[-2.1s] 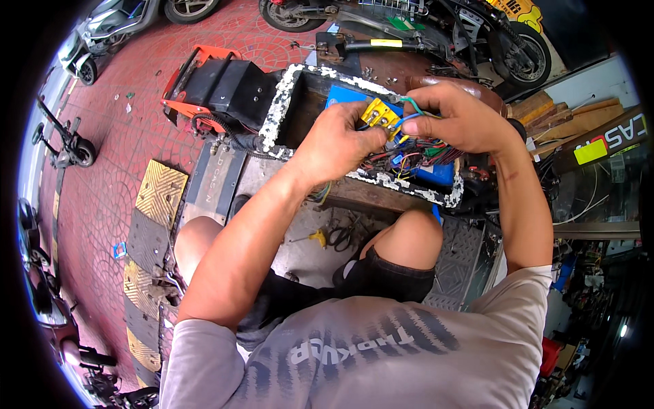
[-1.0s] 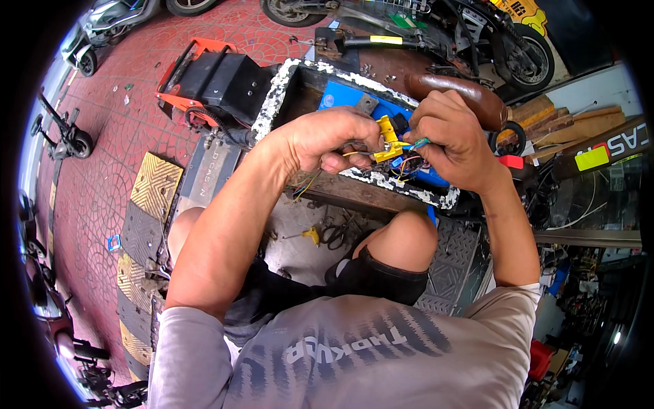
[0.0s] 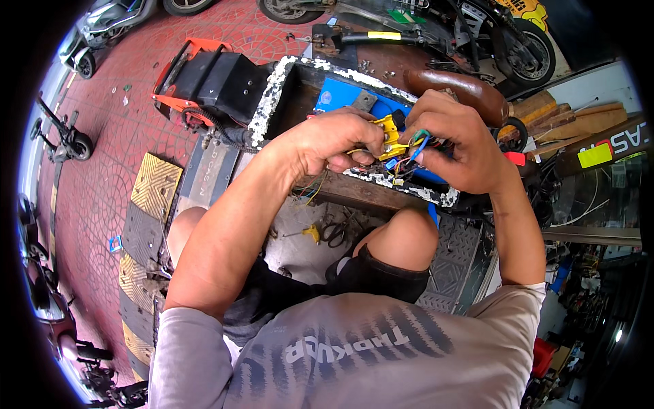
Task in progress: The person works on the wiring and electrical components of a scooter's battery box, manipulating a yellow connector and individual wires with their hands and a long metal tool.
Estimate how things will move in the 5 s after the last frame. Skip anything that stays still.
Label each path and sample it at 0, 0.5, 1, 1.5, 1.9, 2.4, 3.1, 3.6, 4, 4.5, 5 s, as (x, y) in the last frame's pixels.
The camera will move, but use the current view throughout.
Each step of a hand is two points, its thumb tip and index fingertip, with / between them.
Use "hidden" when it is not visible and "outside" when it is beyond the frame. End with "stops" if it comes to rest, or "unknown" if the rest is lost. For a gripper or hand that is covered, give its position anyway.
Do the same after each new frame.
yellow terminal block connector: (390, 138) (387, 136) (386, 134) (386, 133) (387, 133) (384, 131) (383, 131) (382, 142) (378, 148) (379, 148) (382, 137)
green, blue and yellow wire bundle: (420, 142) (417, 137) (418, 133) (419, 135) (414, 130) (412, 122) (412, 120) (396, 111) (393, 117) (395, 117) (394, 106)
left hand: (376, 151)/(384, 142) (374, 150)/(383, 141) (377, 148)/(382, 138) (381, 145)/(382, 139) (379, 146)/(381, 137) (374, 145)/(380, 136) (371, 145)/(377, 136) (367, 148)/(371, 137) (363, 149)/(362, 138) (364, 148)/(367, 140) (375, 141)/(375, 137)
right hand: (425, 155)/(419, 138) (419, 153)/(421, 136) (419, 151)/(420, 134) (420, 150)/(425, 135) (417, 148)/(419, 132) (414, 142)/(414, 131) (410, 137)/(415, 128) (392, 119)/(391, 112) (391, 126)/(389, 113) (397, 128)/(392, 116) (401, 121)/(395, 115)

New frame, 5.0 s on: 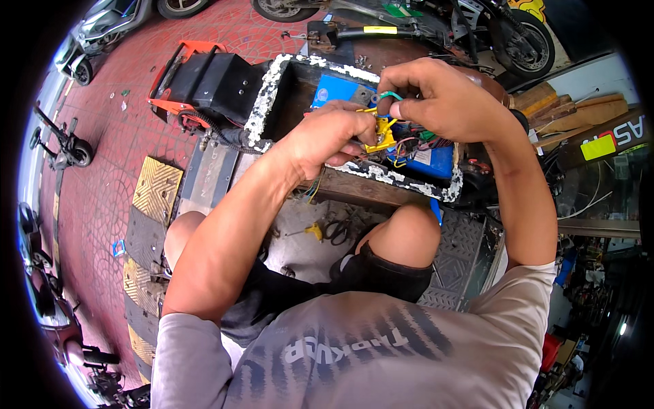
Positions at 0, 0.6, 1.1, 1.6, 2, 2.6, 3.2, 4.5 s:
yellow terminal block connector: (380, 132) (379, 128) (378, 126) (369, 115) (366, 113) (375, 125) (372, 118) (364, 118)
green, blue and yellow wire bundle: (391, 100) (400, 101) (398, 100) (394, 86) (384, 89) (394, 93) (401, 98) (400, 105)
left hand: (373, 137)/(373, 132) (373, 136)/(380, 132) (374, 139)/(380, 132) (360, 124)/(360, 120) (357, 122)/(353, 121) (366, 129)/(365, 128) (369, 123)/(368, 123) (364, 124)/(368, 123)
right hand: (400, 116)/(392, 109) (398, 111)/(408, 103) (396, 115)/(401, 103) (380, 99)/(378, 84) (384, 88)/(381, 82) (390, 104)/(391, 93) (396, 110)/(396, 98) (430, 191)/(437, 184)

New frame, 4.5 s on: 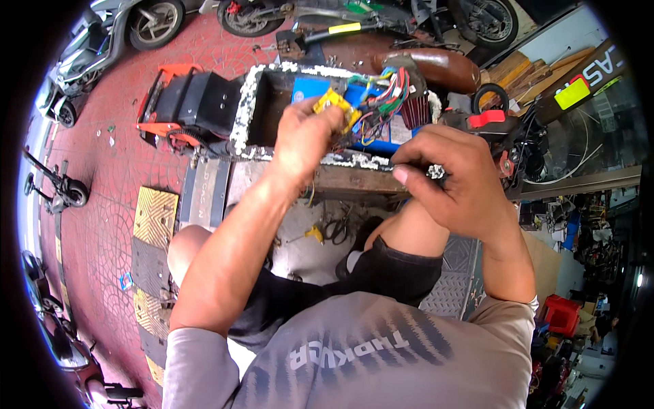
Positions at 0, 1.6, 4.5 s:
yellow terminal block connector: (337, 109) (314, 100) hidden
left hand: (339, 115)/(343, 114) (322, 97)/(330, 104) (331, 98)/(323, 99)
right hand: (408, 162)/(415, 155) (352, 59)/(352, 60) (419, 135)/(429, 100)

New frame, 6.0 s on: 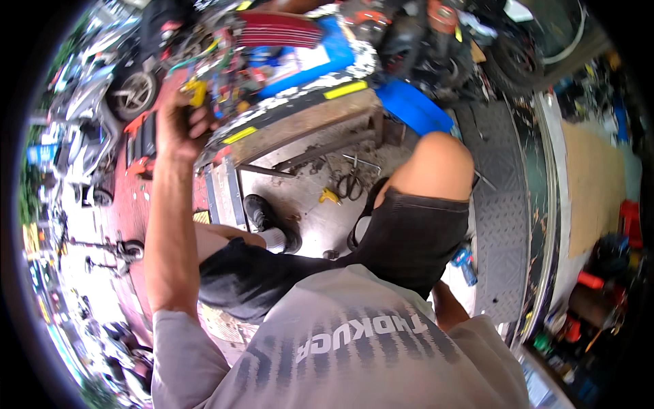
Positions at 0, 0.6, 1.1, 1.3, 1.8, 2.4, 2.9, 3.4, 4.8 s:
yellow terminal block connector: (195, 93) (218, 96) (230, 113) (211, 132) (231, 118) (251, 97) (248, 93) (245, 88) (209, 91)
green, blue and yellow wire bundle: (209, 56) (209, 56) (209, 56) (209, 56) (209, 56) (209, 56) (209, 56) (209, 56) (203, 71)
finned metal controller box: (276, 31) (276, 31) (274, 36) (286, 47) (223, 41) (223, 41) (223, 41) (223, 41) hidden
small grey rectangular module: hidden (227, 70) (227, 70) (227, 70) (227, 70) (215, 73) (211, 66) (215, 70) (215, 70)
left hand: (184, 99)/(201, 92) (219, 101)/(216, 105) (230, 127)/(235, 120) (208, 143)/(214, 130) (226, 137)/(217, 129) (247, 116)/(250, 115) (243, 109)/(250, 110) (240, 104)/(249, 106) (207, 93)/(215, 94)
right hand: (414, 284)/(424, 269) (465, 108)/(465, 104) (278, 41)/(293, 13) (286, 34)/(306, 25) (218, 42)/(222, 37) (230, 54)/(215, 57) (229, 47)/(212, 51) (249, 49)/(256, 39) (172, 82)/(174, 77)

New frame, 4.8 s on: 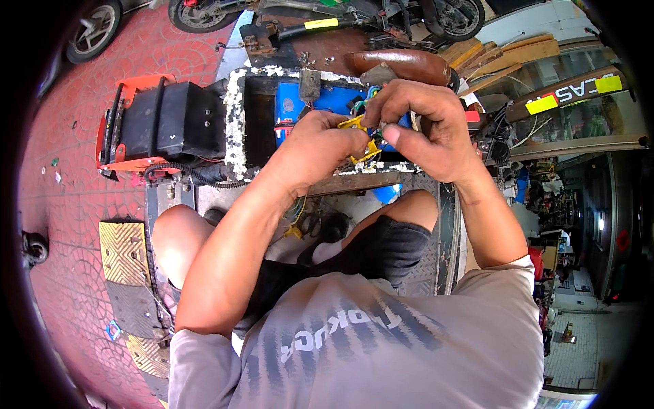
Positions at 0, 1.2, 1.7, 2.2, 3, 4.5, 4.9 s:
yellow terminal block connector: (360, 138) (337, 125) (335, 121) (347, 126) stops
green, blue and yellow wire bundle: (370, 115) (376, 124) (375, 124) (387, 135) (386, 131) (386, 127) (392, 116)
left hand: (363, 141)/(363, 145) (337, 136)/(339, 135) (341, 138)/(345, 140) (347, 140)/(350, 138) (345, 129)/(349, 133) (332, 127)/(332, 131) (334, 134)/(335, 133)
right hand: (391, 128)/(391, 122) (376, 130)/(374, 126) (370, 134)/(365, 123) (376, 142)/(370, 131) (371, 145)/(375, 133) (402, 139)/(381, 119) (404, 111)/(407, 102)

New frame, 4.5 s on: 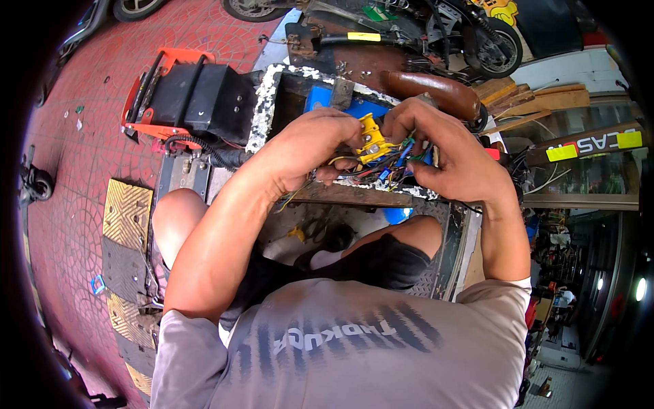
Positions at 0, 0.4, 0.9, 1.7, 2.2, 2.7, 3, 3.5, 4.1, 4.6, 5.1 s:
yellow terminal block connector: (372, 139) (371, 143) (369, 143) (359, 146) (356, 146) (357, 142) (354, 140) (349, 131) (351, 136) (356, 128) (353, 142)
green, blue and yellow wire bundle: (408, 148) (416, 138) (409, 140) (379, 132) (377, 125) (379, 116) (369, 115) (363, 105) (369, 110) (374, 107) (369, 123)
left hand: (356, 138)/(355, 142) (357, 145)/(358, 144) (352, 145)/(357, 143) (387, 145)/(371, 131) (367, 118)/(367, 124) (369, 114)/(366, 107) (361, 112)/(360, 102) (347, 93)/(351, 100) (355, 92)/(359, 109) (350, 118)/(356, 114) (351, 132)/(352, 129)
right hand: (420, 163)/(404, 139) (427, 136)/(432, 128) (411, 144)/(396, 134) (395, 140)/(391, 128) (398, 132)/(395, 119) (390, 107)/(381, 108) (375, 113)/(373, 116) (364, 99)/(369, 106) (370, 100)/(377, 105) (374, 101)/(376, 105) (371, 120)/(372, 122)

